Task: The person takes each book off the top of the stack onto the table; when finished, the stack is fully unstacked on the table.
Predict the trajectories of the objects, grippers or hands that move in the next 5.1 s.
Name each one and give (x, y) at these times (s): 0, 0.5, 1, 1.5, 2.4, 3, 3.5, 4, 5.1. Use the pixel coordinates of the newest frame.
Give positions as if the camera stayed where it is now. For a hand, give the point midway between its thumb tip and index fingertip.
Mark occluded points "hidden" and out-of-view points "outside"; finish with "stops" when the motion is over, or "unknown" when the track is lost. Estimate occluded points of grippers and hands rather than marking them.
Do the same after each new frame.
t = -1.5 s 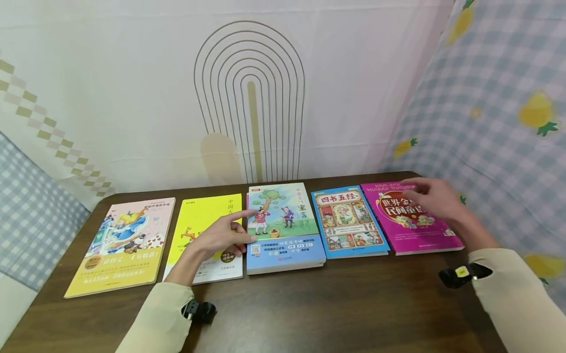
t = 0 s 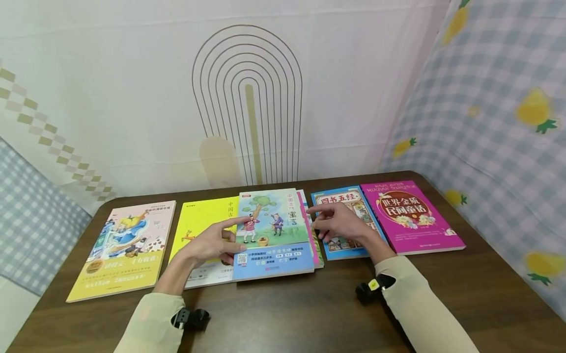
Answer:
light green and blue fables book: (272, 231) (272, 232) (269, 229) (258, 223) (179, 253) (120, 293) (85, 343) outside outside
left hand: (252, 233) (250, 233) (243, 227) (230, 222) (137, 252) (70, 297) (26, 346) outside outside

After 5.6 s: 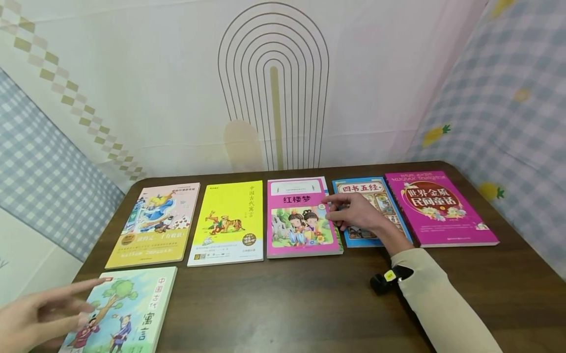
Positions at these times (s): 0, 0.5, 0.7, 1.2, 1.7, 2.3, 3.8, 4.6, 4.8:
pink book with two cartoon children: (302, 217) (302, 217) (302, 217) (302, 217) (300, 217) (299, 217) (299, 217) (288, 214) (276, 211)

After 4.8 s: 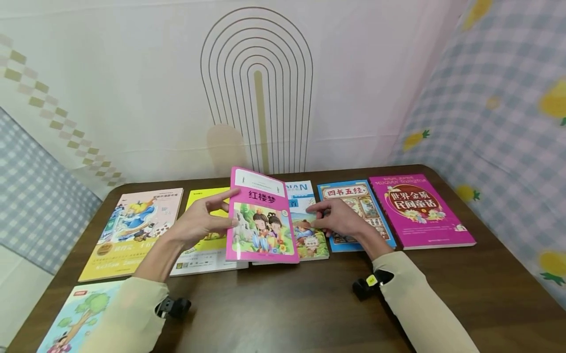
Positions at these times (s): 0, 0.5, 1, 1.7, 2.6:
pink book with two cartoon children: (262, 216) (235, 217) (211, 254) (207, 328) hidden
left hand: (242, 206) (210, 210) (174, 246) (169, 318) unknown

